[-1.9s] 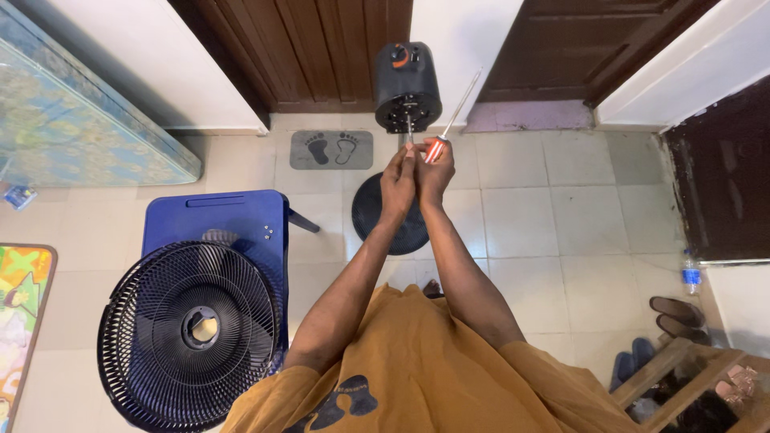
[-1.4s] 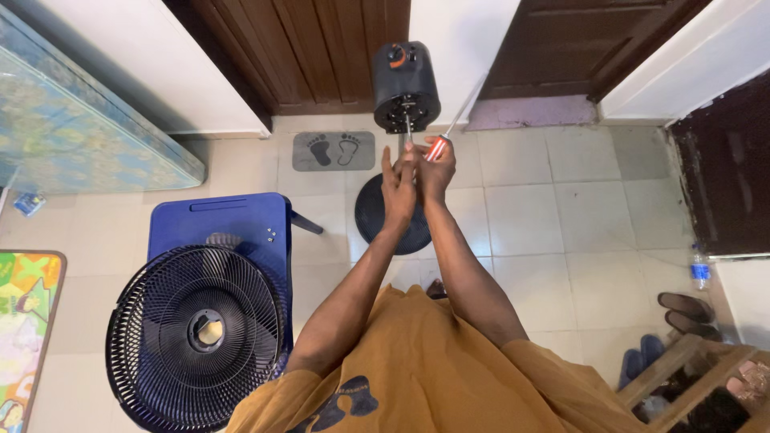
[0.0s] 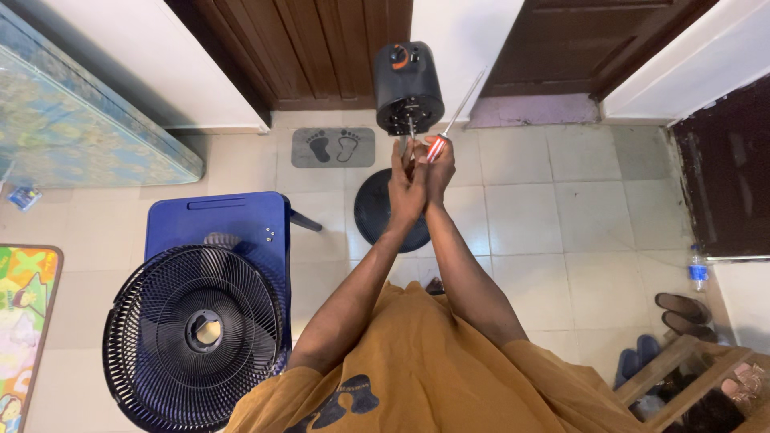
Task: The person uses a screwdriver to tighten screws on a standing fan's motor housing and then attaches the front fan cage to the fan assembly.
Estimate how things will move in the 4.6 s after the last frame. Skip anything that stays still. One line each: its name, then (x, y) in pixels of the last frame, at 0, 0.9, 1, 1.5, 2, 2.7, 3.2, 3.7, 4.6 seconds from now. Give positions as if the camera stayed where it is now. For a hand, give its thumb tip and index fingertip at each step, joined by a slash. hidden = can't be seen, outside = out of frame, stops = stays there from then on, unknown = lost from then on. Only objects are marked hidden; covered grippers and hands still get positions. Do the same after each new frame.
left hand: (423, 159)/(396, 139) (430, 159)/(406, 145) (430, 156)/(411, 138) (433, 160)/(420, 152) (434, 158)/(409, 144) (426, 152)/(411, 144) (427, 155)/(416, 143) (423, 156)/(405, 147) (422, 158)/(418, 147)

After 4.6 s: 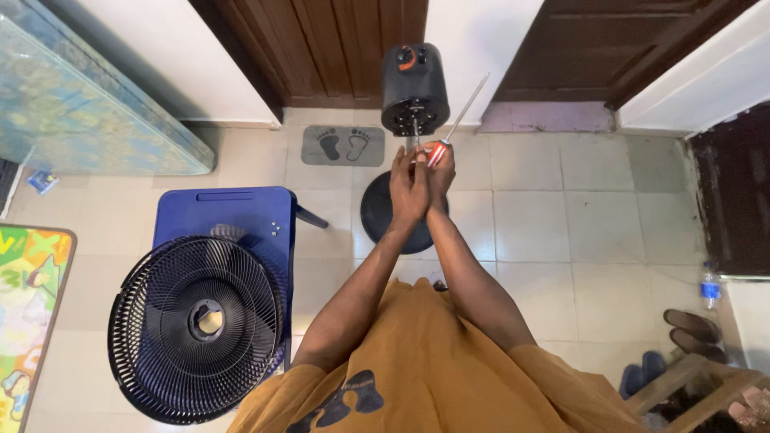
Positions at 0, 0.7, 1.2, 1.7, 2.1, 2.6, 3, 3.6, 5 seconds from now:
screwdriver with red and white handle: (450, 135) (455, 136) (458, 126) (463, 129) (404, 144) (318, 183) (301, 199) (256, 201) (240, 213)
black fan cage half with open centre: (201, 325) (201, 325) (201, 325) (201, 325) (201, 325) (201, 325) (201, 325) (201, 325) (186, 316)
left hand: (421, 159)/(418, 147) (425, 157)/(418, 146) (430, 157)/(418, 140) (430, 166)/(419, 152) (384, 181)/(388, 167) (308, 182)/(317, 180) (293, 203)/(301, 201) (214, 298)/(219, 290) (217, 326)/(204, 323)
right hand: (420, 148)/(428, 149) (423, 148)/(430, 148) (428, 145)/(433, 145) (428, 150)/(436, 153) (386, 175)/(392, 172) (323, 205)/(328, 197) (304, 215)/(305, 210) (270, 207)/(261, 197) (244, 219)/(241, 211)

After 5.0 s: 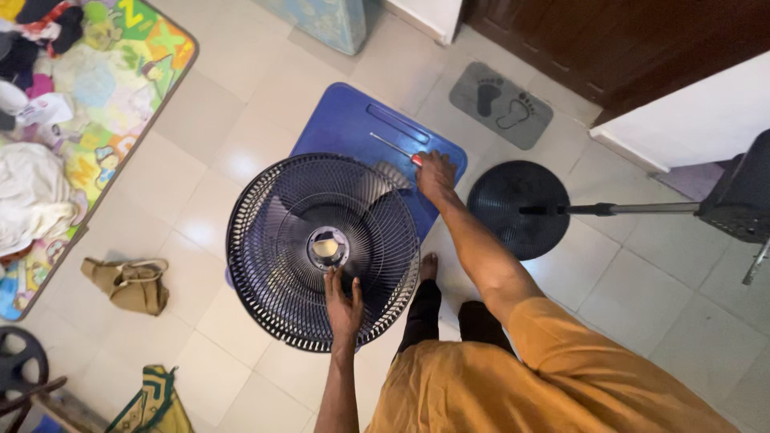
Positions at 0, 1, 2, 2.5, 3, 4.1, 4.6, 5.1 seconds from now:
screwdriver with red and white handle: (405, 153) (425, 154) stops
black fan cage half with open centre: (325, 250) (342, 259) (469, 234) (656, 267) (759, 266) outside (763, 214) (730, 209)
left hand: (355, 281)/(339, 267) (273, 314)/(273, 320) (316, 264)/(332, 264) (464, 250)/(481, 230) (673, 222)/(664, 212) outside outside (669, 199)/(679, 178)
right hand: (417, 171)/(417, 158) (412, 201)/(411, 187) (628, 262)/(630, 235) outside outside (769, 315)/outside (758, 300)/outside (757, 296)/outside

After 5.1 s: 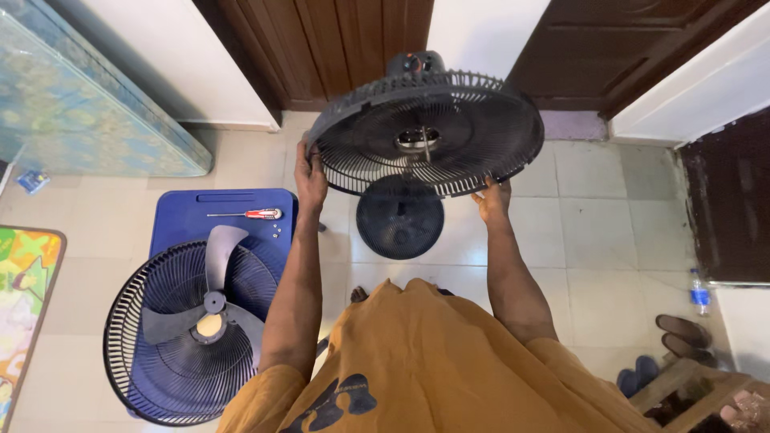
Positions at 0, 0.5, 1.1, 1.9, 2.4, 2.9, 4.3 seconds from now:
black fan cage half with open centre: (421, 135) (422, 137) (420, 132) (412, 158) stops
left hand: (316, 149)/(314, 135) (318, 153)/(316, 141) (331, 159)/(306, 144) (343, 215)/(320, 211) (289, 258)/(269, 261) (246, 272)/(232, 270) (235, 240)/(241, 238)
right hand: (486, 177)/(496, 165) (488, 175)/(500, 166) (483, 177)/(500, 171) (423, 194)/(428, 184) (348, 219)/(347, 215) (269, 239)/(265, 235) (227, 234)/(228, 230)

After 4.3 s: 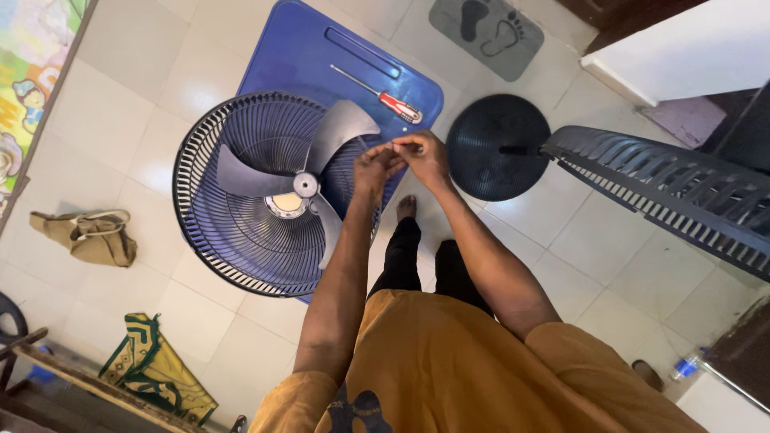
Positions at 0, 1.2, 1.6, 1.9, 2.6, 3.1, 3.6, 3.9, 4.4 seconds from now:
screwdriver with red and white handle: (380, 96) (428, 150) (499, 246) (555, 310) (589, 339) (594, 347) (595, 353) (591, 349) (594, 343)
small metal screw: (392, 144) hidden hidden (604, 292) (667, 328) (677, 342) (681, 348) (670, 338) (673, 321)
left hand: (389, 147)/(395, 147) (416, 182)/(417, 174) (490, 233)/(491, 227) (599, 286)/(603, 280) (664, 329)/(668, 322) (675, 345)/(678, 333) (681, 349)/(685, 342) (676, 336)/(674, 335) (677, 321)/(673, 324)
right hand: (395, 148)/(397, 140) (444, 199)/(440, 178) (519, 295)/(517, 279) (589, 377)/(585, 362) (630, 420)/(620, 402) (641, 431)/(621, 410) outside/(621, 421) (642, 432)/(620, 412) (638, 427)/(621, 410)

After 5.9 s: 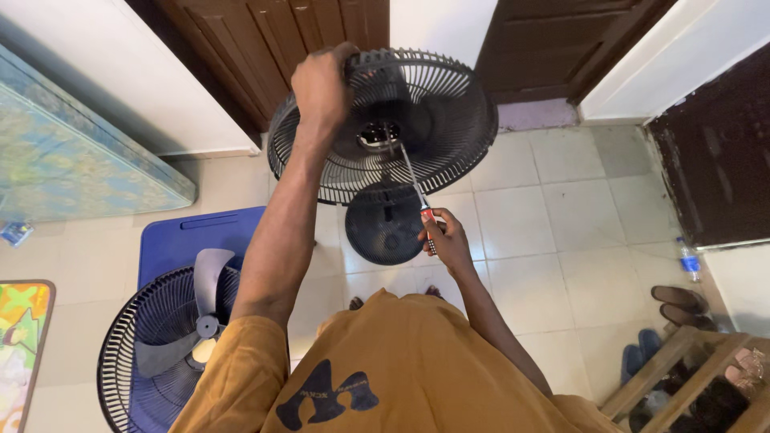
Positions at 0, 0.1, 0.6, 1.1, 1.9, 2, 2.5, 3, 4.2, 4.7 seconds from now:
screwdriver with red and white handle: (421, 201) (420, 194) (413, 166) (408, 153) (406, 154) (407, 154) (403, 159) stops
black fan cage half with open centre: (383, 129) (382, 119) (386, 104) (383, 101) (383, 106) (385, 106) (385, 113) stops
small metal screw: (401, 144) (399, 138) (391, 109) (386, 96) (385, 99) (386, 99) (385, 105) stops
left hand: (341, 77)/(355, 52) (340, 65)/(354, 41) (347, 29)/(353, 8) (352, 23)/(354, 4) (354, 25)/(358, 8) (351, 25)/(357, 7) (356, 36)/(361, 20) (353, 65)/(365, 44) (346, 62)/(355, 41) (343, 64)/(353, 42)
right hand: (424, 216)/(422, 217) (423, 212)/(423, 211) (416, 184)/(417, 184) (410, 168)/(411, 170) (409, 167)/(410, 172) (408, 166)/(410, 168) (404, 168)/(401, 173) (402, 177)/(404, 172) (413, 185)/(413, 187) (423, 178)/(405, 187)

